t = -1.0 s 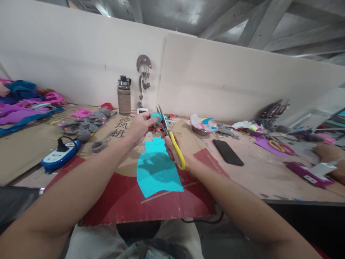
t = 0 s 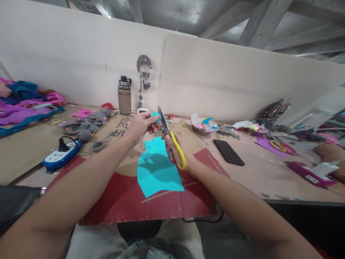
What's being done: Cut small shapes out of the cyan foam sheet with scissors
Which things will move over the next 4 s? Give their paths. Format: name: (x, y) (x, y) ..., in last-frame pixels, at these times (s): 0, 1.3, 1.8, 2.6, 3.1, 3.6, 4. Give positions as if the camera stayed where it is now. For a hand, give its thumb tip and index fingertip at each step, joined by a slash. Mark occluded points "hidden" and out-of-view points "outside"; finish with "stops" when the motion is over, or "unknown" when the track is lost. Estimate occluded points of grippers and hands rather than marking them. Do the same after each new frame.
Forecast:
yellow-handled scissors: (171, 135) (179, 127) (178, 128) (176, 129) stops
small cyan foam piece: (155, 116) hidden (141, 137) hidden hidden hidden hidden
right hand: (164, 134)/(165, 142) (169, 126)/(170, 129) unknown

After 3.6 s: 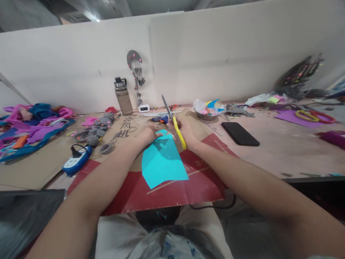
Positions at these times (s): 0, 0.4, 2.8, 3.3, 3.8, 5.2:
angular cyan foam offcut: (163, 135) (164, 135) (151, 107) stops
left hand: (163, 135)/(160, 133) (162, 136)/(158, 134) (160, 109)/(155, 110) (159, 108)/(156, 110) stops
right hand: (164, 125)/(166, 124) (165, 125)/(166, 123) (162, 129)/(160, 128) unknown

